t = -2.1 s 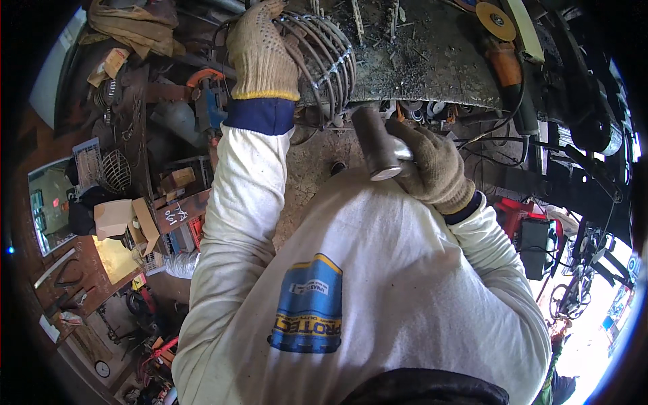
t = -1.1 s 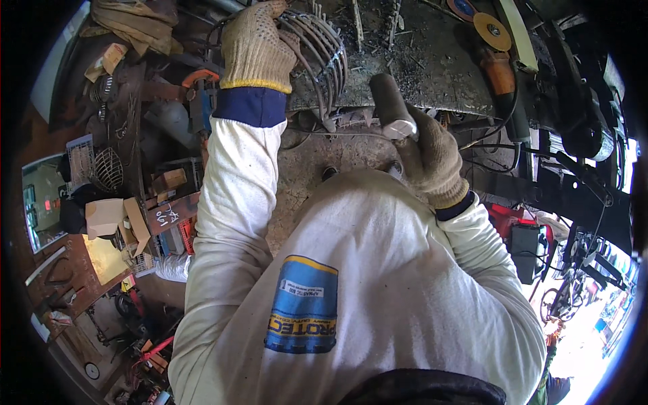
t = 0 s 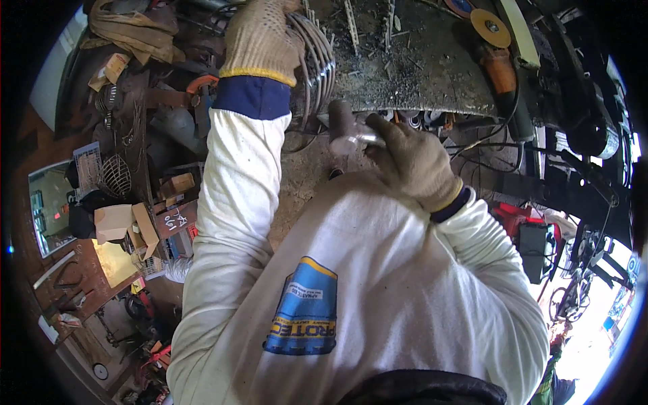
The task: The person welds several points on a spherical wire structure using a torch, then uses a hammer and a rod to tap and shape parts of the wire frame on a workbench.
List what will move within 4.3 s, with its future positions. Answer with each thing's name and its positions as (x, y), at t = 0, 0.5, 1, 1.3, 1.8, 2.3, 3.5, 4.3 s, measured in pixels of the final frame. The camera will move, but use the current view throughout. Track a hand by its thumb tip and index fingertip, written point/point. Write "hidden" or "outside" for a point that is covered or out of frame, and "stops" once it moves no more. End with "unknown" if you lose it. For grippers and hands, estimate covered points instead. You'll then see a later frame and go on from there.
welded wire cage: (302, 61) (302, 60) (301, 52) (296, 53) (306, 43) (313, 48) (307, 65) (279, 107)
steel hammer: (356, 134) (355, 141) (364, 71) (332, 47) (367, 23) (398, 114) (411, 146) (438, 72)
left hand: (280, 12)/(282, 4) (278, 4)/(279, 0) outside (271, 13)/(271, 11) (307, 13)/outside (281, 28)/(277, 1) (295, 21)/(295, 14) (229, 87)/(214, 57)
right hand: (371, 156)/(375, 121) (366, 161)/(365, 123) (325, 125)/(360, 76) (315, 98)/(349, 70) (330, 82)/(373, 55) (397, 152)/(399, 118) (389, 176)/(399, 131) (439, 88)/(448, 76)

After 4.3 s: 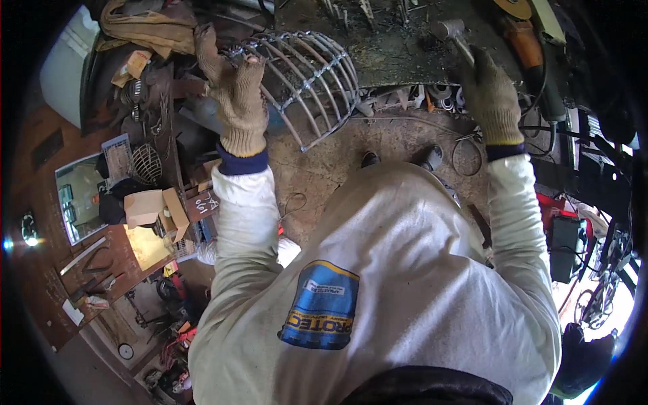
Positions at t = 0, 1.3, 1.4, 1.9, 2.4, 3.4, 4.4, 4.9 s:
welded wire cage: (296, 83) (257, 53) (253, 49) (268, 41) (277, 41) (292, 55) stops
steel hammer: (461, 45) (452, 38) (452, 36) (469, 53) (452, 65) (343, 67) (340, 51) (339, 41)
left hand: (243, 66)/(227, 41) (182, 99)/(189, 89) (181, 99)/(189, 89) (206, 86)/(216, 84) (220, 83)/(238, 72) (257, 88)/(275, 70) (248, 98)/(260, 78) (250, 97)/(260, 80)
right hand: (464, 61)/(472, 50) (460, 52)/(469, 43) (458, 52)/(468, 41) (470, 67)/(480, 56) (451, 84)/(456, 74) (347, 84)/(358, 67) (341, 73)/(358, 68) (338, 66)/(356, 61)

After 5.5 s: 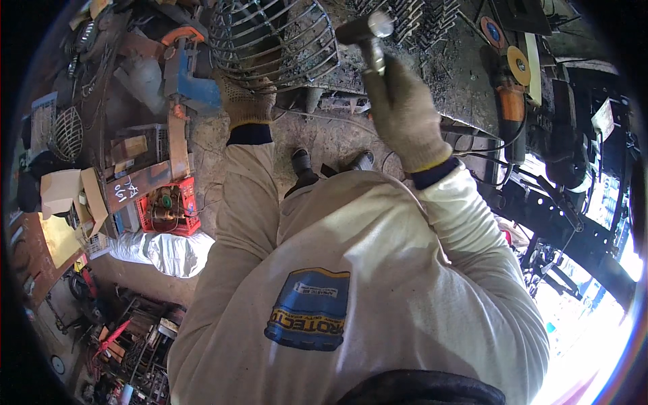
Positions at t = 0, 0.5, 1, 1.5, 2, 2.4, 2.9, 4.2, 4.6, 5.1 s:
welded wire cage: (273, 36) (273, 36) (272, 51) (268, 59) (237, 7) (292, 11) (332, 15) outside (326, 13) (309, 20)
steel hammer: (372, 51) (377, 55) (392, 83) (379, 82) (392, 44) (442, 68) (446, 98) (494, 127) (447, 139) (433, 148)
left hand: (214, 66)/(235, 49) (212, 64)/(235, 44) (217, 86)/(238, 82) (231, 95)/(234, 96) (210, 66)/(225, 66) (261, 64)/(292, 49) (278, 67)/(304, 56) (233, 41)/(269, 5) (242, 53)/(279, 21) (231, 69)/(252, 21)
right hand: (363, 74)/(373, 72) (373, 74)/(384, 75) (382, 94)/(383, 102) (361, 100)/(368, 91) (359, 36)/(355, 24) (415, 45)/(407, 34) (379, 80)/(391, 76) (476, 138)/(474, 107) (421, 153)/(433, 123) (412, 161)/(421, 133)

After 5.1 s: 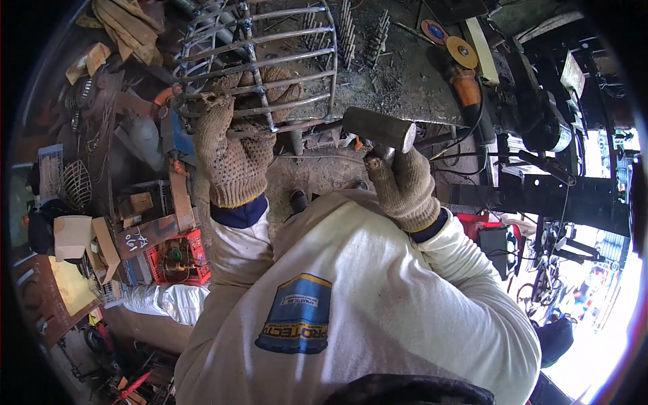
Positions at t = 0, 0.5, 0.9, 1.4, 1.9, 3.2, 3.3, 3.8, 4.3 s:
welded wire cage: (258, 66) (310, 76) (310, 66) (308, 65) (320, 73) (296, 79) (293, 78) (300, 71) (301, 85)
steel hammer: (382, 142) (393, 136) (399, 116) (414, 133) (410, 123) (411, 90) (407, 87) (419, 107) (419, 107)
left hand: (211, 109)/(221, 73) (247, 90)/(272, 74) (244, 73)/(266, 57) (237, 73)/(266, 58) (254, 75)/(287, 63) (274, 75)/(277, 66) (287, 84)/(281, 74) (279, 69)/(303, 66) (282, 79)/(301, 76)
right hand: (370, 159)/(374, 135) (377, 158)/(379, 128) (384, 140)/(389, 113) (380, 147)/(382, 116) (386, 147)/(384, 119) (407, 100)/(418, 88) (406, 98)/(417, 86) (357, 127)/(368, 100) (351, 129)/(361, 103)

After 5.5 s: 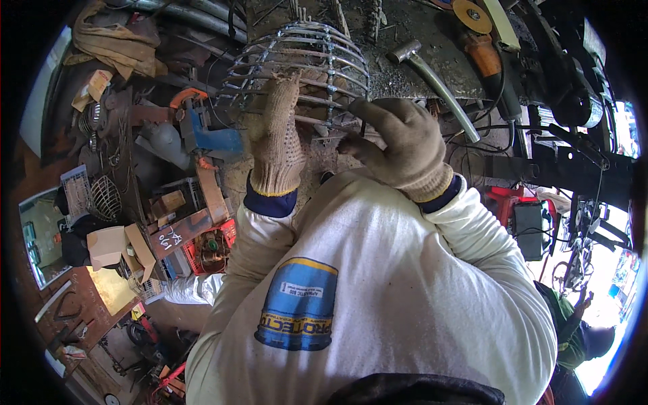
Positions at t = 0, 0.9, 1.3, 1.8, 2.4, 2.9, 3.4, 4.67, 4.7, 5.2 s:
welded wire cage: (301, 77) (298, 56) (293, 55) (292, 55) (309, 21) (326, 30) (319, 12) (339, 29) (337, 30) (328, 35)
left hand: (291, 91)/(302, 77) (282, 81)/(293, 60) (269, 79)/(281, 54) (278, 88)/(288, 64) (303, 53)/(321, 32) (348, 55)/(354, 43) (298, 18)/(305, 13) outside outside (272, 11)/(273, 3)
right hand: (348, 140)/(352, 101) (355, 90)/(342, 102) (400, 77)/(358, 88) (351, 70)/(330, 85) (383, 51)/(362, 62) (391, 50)/(381, 57) (371, 52)/(353, 66) (397, 27)/(398, 46) (400, 35)/(398, 53) (376, 40)/(375, 59)

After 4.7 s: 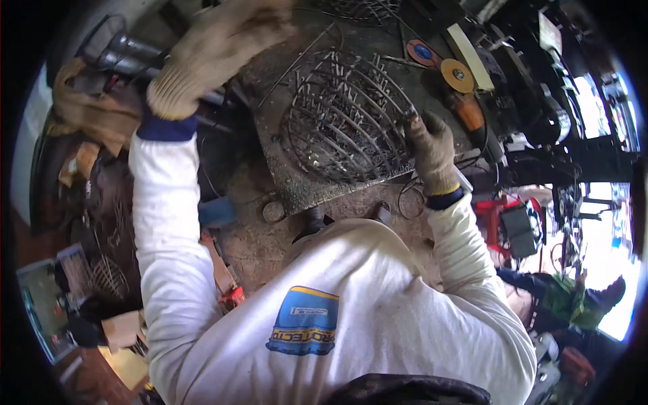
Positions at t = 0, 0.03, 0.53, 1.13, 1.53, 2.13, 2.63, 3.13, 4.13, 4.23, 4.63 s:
welded wire cage: (349, 116) (347, 116) (336, 120) (337, 118) (336, 116) (342, 121) (337, 116) (333, 113) (343, 113) stops
thin metal rod: (296, 64) (296, 64) (296, 64) (287, 36) (315, 2) (321, 29) (402, 91) (360, 94) (391, 81) (393, 80) (373, 79)
left hand: (287, 36)/(294, 9) (263, 34)/(268, 10) (268, 87)/(266, 77) (238, 86)/(239, 80) (221, 89)/(224, 82) (194, 110)/(200, 99) (221, 133)/(226, 114) (182, 102)/(202, 79) (233, 74)/(253, 60) (238, 71)/(260, 58) (233, 77)/(258, 64)
right hand: (407, 117)/(400, 125) (408, 122)/(400, 131) (386, 127)/(379, 138) (372, 141)/(374, 134) (371, 133)/(360, 146) (386, 153)/(364, 150) (341, 154)/(332, 146) (337, 167)/(328, 155) (352, 140)/(333, 136) (353, 142)/(334, 136) (378, 128)/(345, 124)

